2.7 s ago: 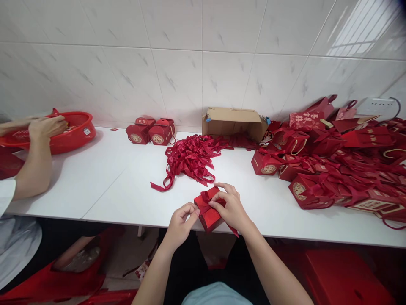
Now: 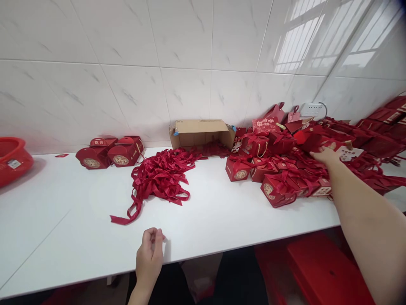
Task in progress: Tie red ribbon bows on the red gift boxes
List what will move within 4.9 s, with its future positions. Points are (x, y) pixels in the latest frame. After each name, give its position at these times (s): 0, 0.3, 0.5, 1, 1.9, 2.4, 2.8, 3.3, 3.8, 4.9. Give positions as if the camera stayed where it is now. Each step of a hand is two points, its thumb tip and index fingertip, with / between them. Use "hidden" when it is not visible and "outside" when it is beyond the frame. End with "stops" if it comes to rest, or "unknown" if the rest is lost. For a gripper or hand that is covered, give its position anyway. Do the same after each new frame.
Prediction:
red hexagonal gift box with gold emblem: (239, 168) (239, 168) (239, 168) (239, 168) (242, 175) (279, 162) (308, 152) stops
red gift box with gold cord handle: (256, 146) (256, 146) (256, 146) (256, 146) (256, 146) (256, 146) (256, 146) (256, 146) (256, 146) (274, 142)
right hand: (310, 149)/(318, 147) (299, 145)/(311, 138) (270, 173)/(278, 160) (263, 200)/(272, 192) (240, 176)/(252, 162) unknown

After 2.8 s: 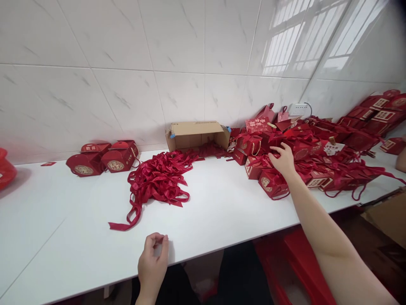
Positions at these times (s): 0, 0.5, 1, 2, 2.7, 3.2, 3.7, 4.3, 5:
red gift box with gold cord handle: (250, 145) (250, 145) (250, 145) (267, 141) (271, 144) stops
pile of red ribbons: (159, 178) (159, 178) (159, 178) (159, 178) (159, 178) (159, 178) (159, 178) (163, 178) (191, 167)
red satin ribbon: (126, 225) (126, 225) (126, 225) (126, 225) (126, 225) (146, 226) (194, 226) (210, 207) (211, 211)
left hand: (166, 237)/(162, 241) (166, 236)/(162, 240) (166, 234)/(162, 239) (167, 237)/(162, 241) (167, 236)/(165, 236) (153, 239)/(153, 244) (190, 276)/(191, 286) (158, 198)/(153, 183) (191, 202)/(195, 187)
right hand: (270, 153)/(271, 147) (268, 141)/(271, 135) (280, 139)/(283, 135) (262, 137)/(275, 125) (240, 210)/(234, 197) (199, 252)/(193, 256) (213, 225)/(212, 228) (243, 201)/(242, 203) (241, 201)/(239, 206)

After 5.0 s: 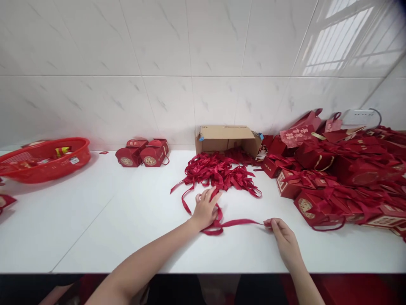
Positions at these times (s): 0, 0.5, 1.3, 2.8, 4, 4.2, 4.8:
pile of red ribbons: (219, 172) (220, 172) (225, 162) (227, 168) stops
red satin ribbon: (235, 222) (187, 250) hidden (261, 254) (244, 249) (241, 243) (233, 228)
red gift box with red cord handle: hidden (8, 200) (8, 200) (155, 183) (211, 245) (210, 245) (208, 238)
red satin ribbon: (186, 198) (175, 196) hidden (172, 198) stops
left hand: (214, 208)/(220, 192) (167, 205)/(165, 201) (217, 168)/(215, 162) (156, 187)/(130, 172) (212, 223)/(217, 225) (208, 218)/(211, 225) (196, 231)/(192, 230)
right hand: (273, 221)/(268, 225) (213, 260)/(211, 274) (229, 170)/(226, 171) (351, 261)/(347, 265) (217, 223)/(218, 216) (217, 215)/(214, 207) (240, 207)/(237, 219)

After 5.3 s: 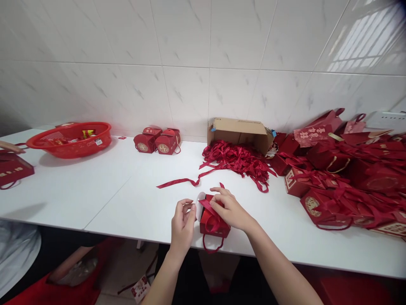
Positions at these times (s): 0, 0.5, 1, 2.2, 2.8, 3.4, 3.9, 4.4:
red satin ribbon: (211, 213) (209, 213) (191, 208) (220, 210) (217, 205) stops
left hand: (195, 206)/(193, 203) (196, 208)/(197, 199) (173, 206)/(173, 200) (200, 206)/(195, 213) (190, 221)/(195, 219) (185, 211)/(186, 205) (172, 210)/(173, 201) (164, 207)/(165, 200)
right hand: (211, 202)/(211, 211) (212, 197)/(209, 198) (238, 211)/(235, 201) (235, 211)/(242, 220) (245, 218)/(243, 226) (246, 214)/(247, 210) (256, 214)/(257, 210) (271, 203)/(272, 208)

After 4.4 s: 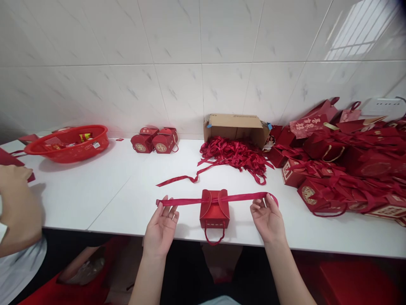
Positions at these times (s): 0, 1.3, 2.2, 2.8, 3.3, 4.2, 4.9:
red satin ribbon: (214, 199) (216, 201) (217, 164) (210, 176) (215, 187) (215, 199) (215, 201)
left hand: (163, 204)/(164, 197) (191, 164)/(188, 158) (214, 167)/(212, 169) (206, 168)/(207, 163) (176, 178)/(176, 169) (205, 201)/(205, 197) (206, 204)/(195, 209)
right hand: (267, 194)/(267, 199) (245, 159)/(246, 161) (218, 166)/(215, 166) (224, 176)/(210, 178) (256, 186)/(253, 181) (228, 197)/(229, 197) (231, 198)/(240, 210)

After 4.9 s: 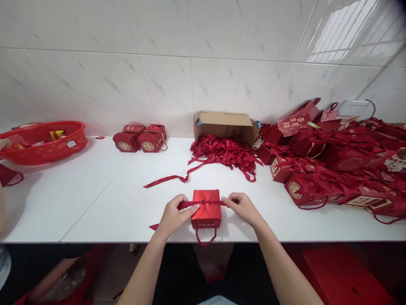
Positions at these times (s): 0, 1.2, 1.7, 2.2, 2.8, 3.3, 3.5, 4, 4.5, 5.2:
red satin ribbon: (207, 202) (211, 198) (209, 201) (206, 201) (216, 191) (210, 196) (209, 198) (208, 197) (208, 198) (213, 196)
left hand: (198, 205)/(185, 211) (207, 199)/(205, 185) (200, 196)/(190, 206) (198, 195)/(190, 209) (226, 180)/(226, 190) (204, 196)/(204, 198) (202, 199)/(203, 201) (200, 199)/(200, 202) (206, 204)/(203, 199) (201, 199)/(200, 196)
right hand: (222, 198)/(231, 209) (212, 201)/(205, 196) (214, 198)/(209, 203) (214, 197)/(210, 200) (207, 199)/(207, 205) (214, 194)/(211, 199) (213, 194)/(220, 201) (209, 198)/(207, 192) (210, 198)/(209, 200) (213, 196)/(207, 201)

